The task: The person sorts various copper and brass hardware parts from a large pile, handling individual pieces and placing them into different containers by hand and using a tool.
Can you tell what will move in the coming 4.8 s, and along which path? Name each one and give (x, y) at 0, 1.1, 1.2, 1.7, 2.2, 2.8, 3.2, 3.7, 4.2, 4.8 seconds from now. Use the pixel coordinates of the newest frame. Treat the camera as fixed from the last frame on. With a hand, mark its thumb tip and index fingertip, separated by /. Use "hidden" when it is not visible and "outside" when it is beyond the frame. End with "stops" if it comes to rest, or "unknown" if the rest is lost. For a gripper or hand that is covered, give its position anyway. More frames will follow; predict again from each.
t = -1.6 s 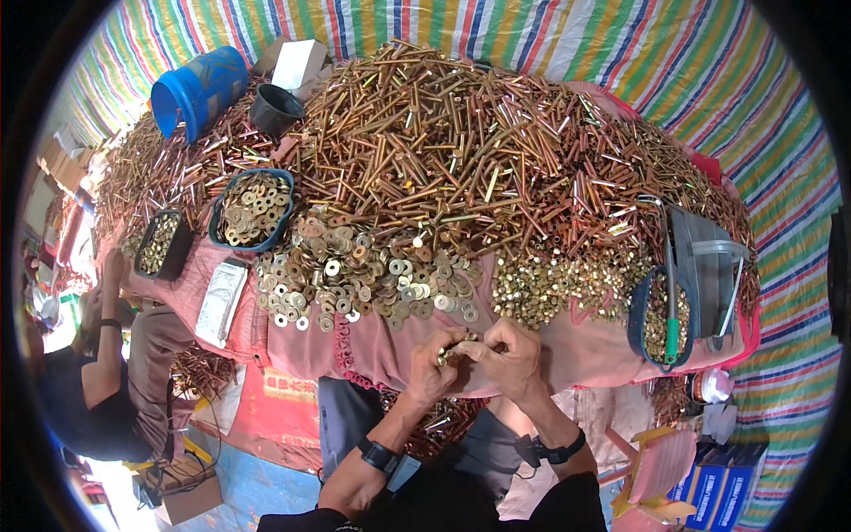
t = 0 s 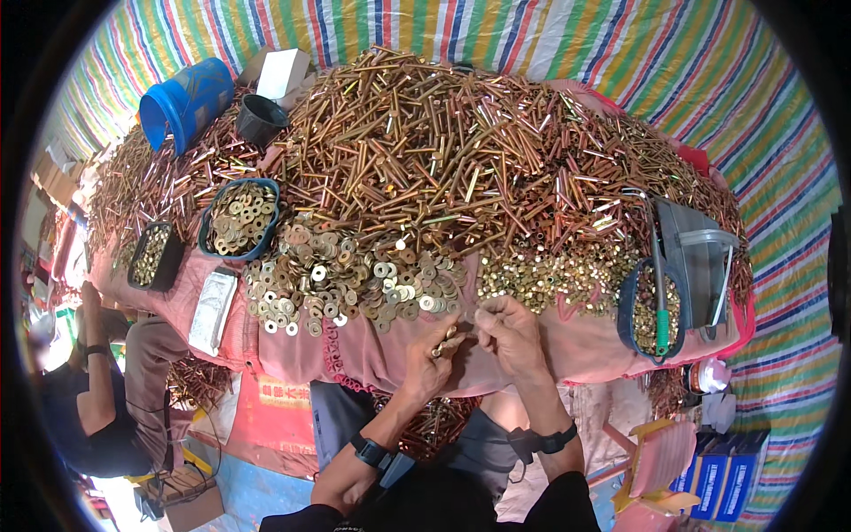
copper sleeve tube: hidden hidden hidden (466, 333) (459, 319) (440, 338) (438, 338) (441, 338) stops
right hand: (478, 314)/(477, 311) (543, 238)/(541, 218) (541, 235)/(539, 217) (463, 338)/(467, 325) (459, 327)/(488, 273) (488, 311)/(491, 301) (482, 294)/(484, 290) (479, 298)/(474, 288) (483, 290)/(483, 287) (485, 296)/(488, 289)

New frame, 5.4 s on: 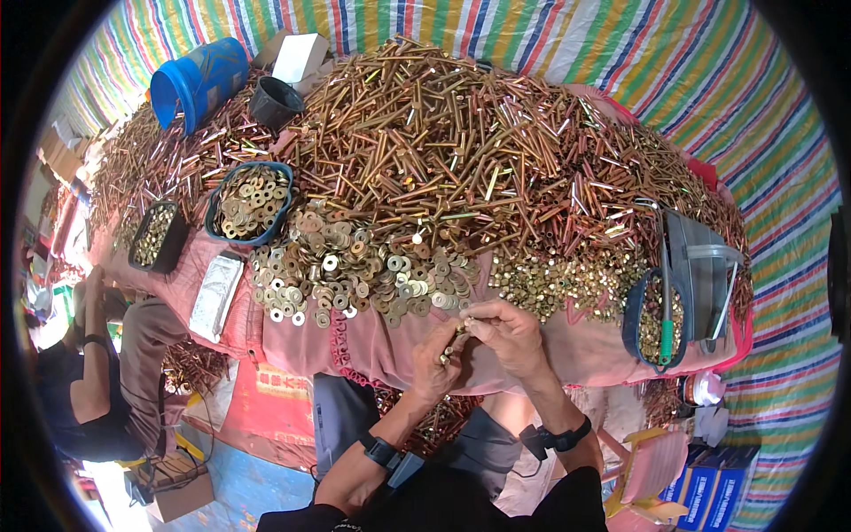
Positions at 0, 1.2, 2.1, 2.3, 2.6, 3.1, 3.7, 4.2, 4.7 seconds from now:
bunch of brass bolts: (448, 352) (448, 355) (444, 355) (444, 354) (444, 355) (446, 354) (430, 341) (445, 347) (444, 359)
left hand: (462, 336)/(461, 319) (457, 345)/(463, 324) (452, 346)/(456, 329) (454, 347)/(457, 330) (460, 349)/(459, 332) (459, 345)/(462, 328) (447, 333)/(439, 312) (451, 340)/(459, 305) (451, 346)/(450, 304)
right hand: (473, 328)/(467, 315) (462, 333)/(468, 320) (456, 338)/(468, 330) (449, 342)/(463, 331) (452, 350)/(464, 336) (461, 333)/(473, 324) (462, 340)/(470, 335) (476, 306)/(478, 308) (481, 310)/(484, 312)

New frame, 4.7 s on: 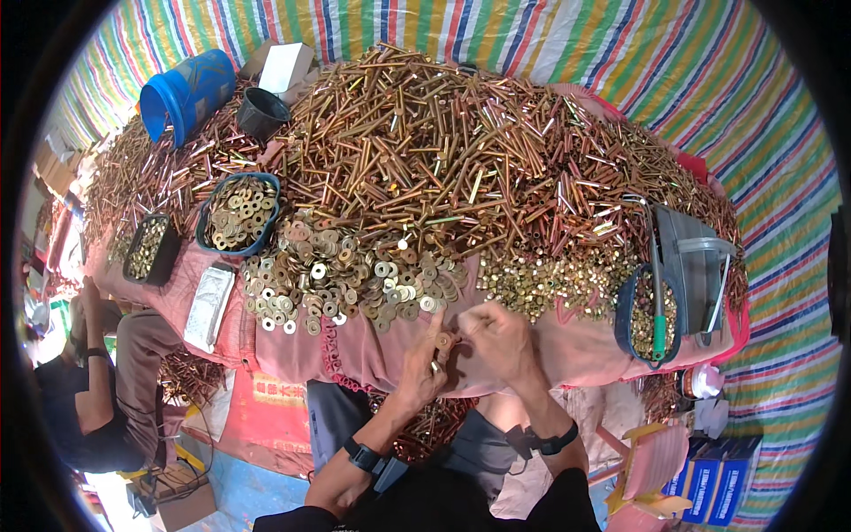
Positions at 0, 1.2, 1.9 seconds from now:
right hand: (469, 312)/(472, 315) (544, 232)/(536, 224) (489, 326)/(491, 320)

